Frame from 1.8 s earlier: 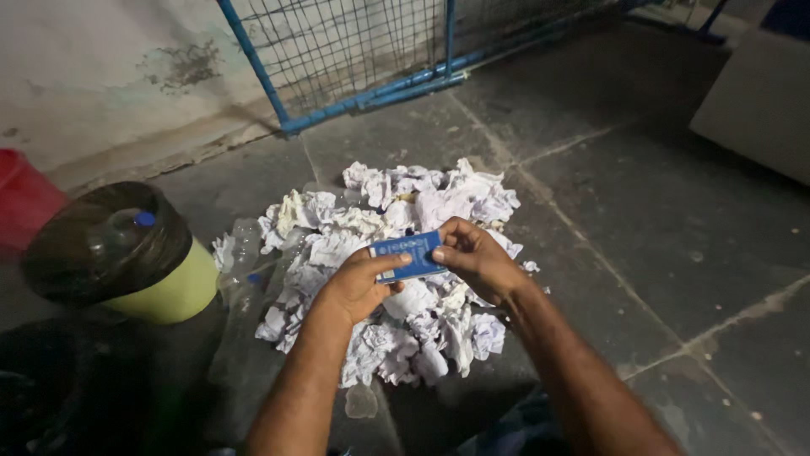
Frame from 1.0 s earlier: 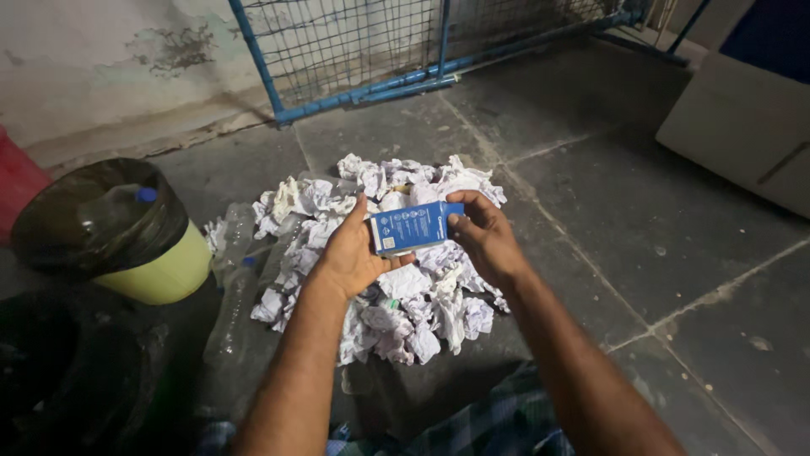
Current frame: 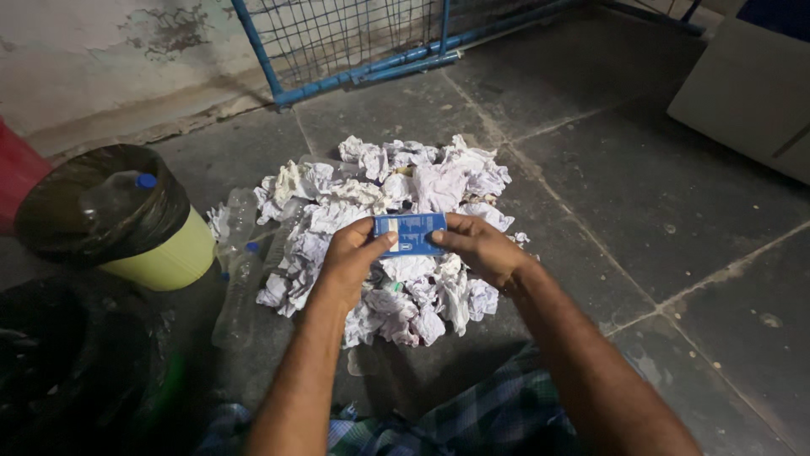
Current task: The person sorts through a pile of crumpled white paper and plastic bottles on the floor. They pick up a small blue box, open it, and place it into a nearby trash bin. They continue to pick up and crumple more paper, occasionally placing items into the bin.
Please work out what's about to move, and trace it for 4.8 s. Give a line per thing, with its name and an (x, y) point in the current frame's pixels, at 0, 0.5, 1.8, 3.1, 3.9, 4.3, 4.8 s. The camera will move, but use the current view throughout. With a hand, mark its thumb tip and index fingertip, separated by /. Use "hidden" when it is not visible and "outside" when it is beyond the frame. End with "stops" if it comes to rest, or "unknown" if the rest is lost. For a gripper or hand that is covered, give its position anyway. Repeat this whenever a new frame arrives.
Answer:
small blue cardboard box: (409, 234) (409, 226) (434, 210) (427, 231) (416, 210) (430, 219) (416, 237)
left hand: (394, 237)/(399, 227) (396, 230)/(400, 214) (400, 220)/(398, 207) (433, 238)/(435, 221) (401, 240)/(391, 234) (409, 247)/(406, 223) (407, 243)/(399, 229)
right hand: (434, 237)/(419, 234) (429, 227)/(419, 228) (459, 221)/(450, 216) (437, 250)/(431, 235) (457, 231)/(463, 224) (454, 236)/(454, 233) (443, 237)/(444, 233)

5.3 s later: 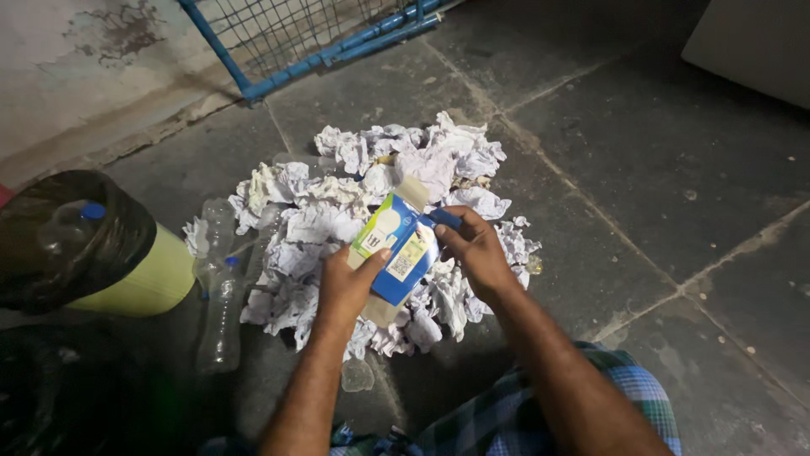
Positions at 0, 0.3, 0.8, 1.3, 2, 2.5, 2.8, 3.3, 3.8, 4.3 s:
small blue cardboard box: (395, 250) (399, 253) (399, 264) (385, 247) outside (36, 393) stops
crumpled white paper sheet: (399, 268) (399, 268) (399, 268) (399, 268) (399, 268) (399, 268) (399, 268) (399, 268) (399, 268) (402, 245)
left hand: (386, 253)/(385, 244) (379, 264)/(383, 253) (375, 278)/(379, 268) (363, 256)/(361, 243) outside outside outside (300, 290)/(260, 253) (377, 291)/(364, 254) (379, 284)/(344, 256)
right hand: (437, 228)/(434, 217) (437, 237)/(439, 211) (422, 257)/(422, 237) (413, 232)/(426, 192) outside (68, 396)/(64, 377) (42, 423)/(22, 382) (392, 258)/(386, 218) (418, 298)/(403, 257) (430, 244)/(424, 246)

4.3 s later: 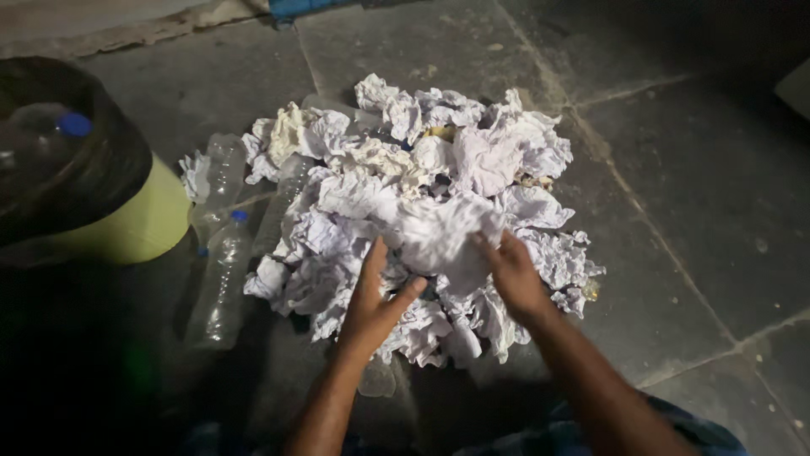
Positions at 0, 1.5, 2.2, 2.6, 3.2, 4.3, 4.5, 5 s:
crumpled white paper sheet: (445, 236) (437, 249) (411, 246) (375, 235) (365, 220) (359, 216) (361, 217) (374, 222)
crumpled lilac-white paper sheet: (481, 209) (481, 209) (481, 209) (481, 209) (447, 203) (367, 215) (360, 222) (365, 228)
left hand: (422, 281)/(378, 236) (397, 262)/(395, 238) (397, 263)/(371, 199) (349, 241)/(346, 224) (356, 225)/(338, 211) (319, 221)/(331, 220) (347, 224)/(324, 199) (367, 240)/(353, 209)
right hand: (480, 240)/(468, 240) (490, 224)/(491, 194) (429, 262)/(409, 244) (476, 228)/(489, 187) (477, 206)/(483, 198) (348, 295)/(340, 257) (376, 254)/(392, 216) (399, 207)/(398, 189)

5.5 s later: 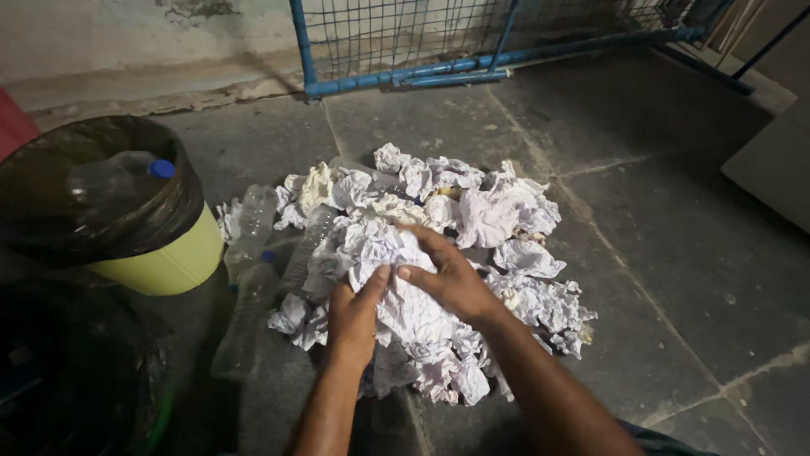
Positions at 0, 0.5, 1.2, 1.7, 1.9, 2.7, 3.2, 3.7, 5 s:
crumpled white paper sheet: (400, 285) (404, 292) (399, 288) (419, 283) (399, 305) (410, 329) (433, 308) hidden hidden
crumpled lilac-white paper sheet: (402, 288) (407, 295) (405, 288) (421, 282) (400, 305) (409, 329) (428, 309) hidden hidden
left hand: (383, 270)/(383, 254) (360, 263)/(374, 260) (395, 281)/(400, 274) (425, 291)/(416, 282) (384, 286)/(400, 282) (391, 294)/(422, 271) (411, 294)/(419, 266) (386, 284)/(408, 271) (375, 321)/(345, 308)
right hand: (402, 272)/(405, 230) (416, 255)/(404, 248) (405, 288)/(402, 246) (423, 285)/(427, 280) (398, 341)/(397, 316) (397, 330)/(382, 313) (432, 275)/(421, 272) (401, 303)/(400, 289) (321, 252)/(343, 282)

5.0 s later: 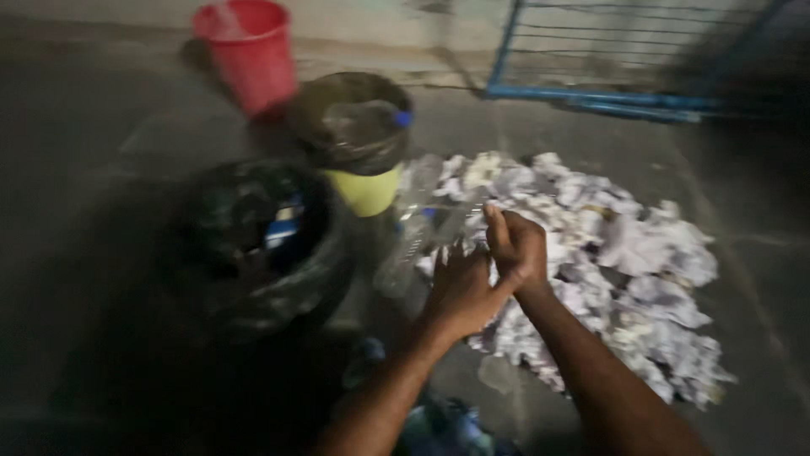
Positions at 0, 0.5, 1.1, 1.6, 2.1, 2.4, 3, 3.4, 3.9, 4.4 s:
left hand: (520, 278)/(487, 264) (201, 244)/(168, 214) (219, 263)/(188, 231) (520, 321)/(509, 273) (486, 335)/(501, 307) (510, 289)/(500, 262) (539, 307)/(533, 257) (511, 355)/(529, 310) (545, 256)/(541, 230) (562, 246)/(565, 233)
right hand: (489, 211)/(494, 242) (238, 187)/(226, 172) (340, 285)/(335, 240) (576, 357)/(590, 304) (597, 352)/(553, 314) (595, 315)/(597, 293) (645, 290)/(653, 271) (529, 372)/(519, 350) (640, 291)/(641, 275) (652, 293)/(649, 269)

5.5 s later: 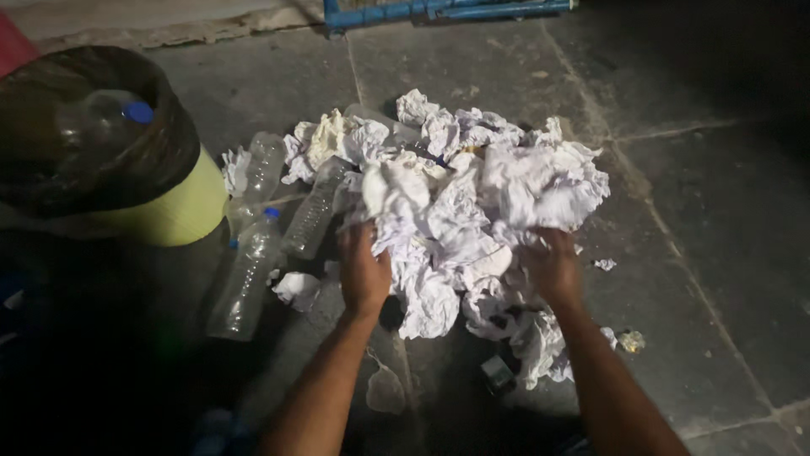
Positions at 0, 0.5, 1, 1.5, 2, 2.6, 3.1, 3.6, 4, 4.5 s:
heap of crumpled white paper: (456, 218) (441, 225) (447, 227) (453, 217) (448, 219) (444, 231) (435, 224) (443, 227) (436, 237) (436, 237)
crumpled yellow-brown wrapper: hidden hidden hidden hidden hidden hidden (473, 178) (437, 180) (457, 201) (436, 227)
left hand: (389, 251)/(373, 226) (379, 304)/(368, 257) (365, 275)/(348, 250) (351, 261)/(338, 244) (361, 264)/(348, 242) (367, 270)/(369, 248) (377, 267)/(374, 250) (387, 269)/(373, 241) (389, 271)/(378, 244) (392, 273)/(388, 251)
right hand: (522, 256)/(528, 242) (449, 242)/(453, 203) (372, 281)/(367, 241) (430, 214)/(450, 180) (444, 215)/(435, 217) (466, 187)/(474, 169) (465, 206)/(460, 181) (425, 264)/(430, 199) (495, 216)/(490, 199) (480, 210)/(478, 203)

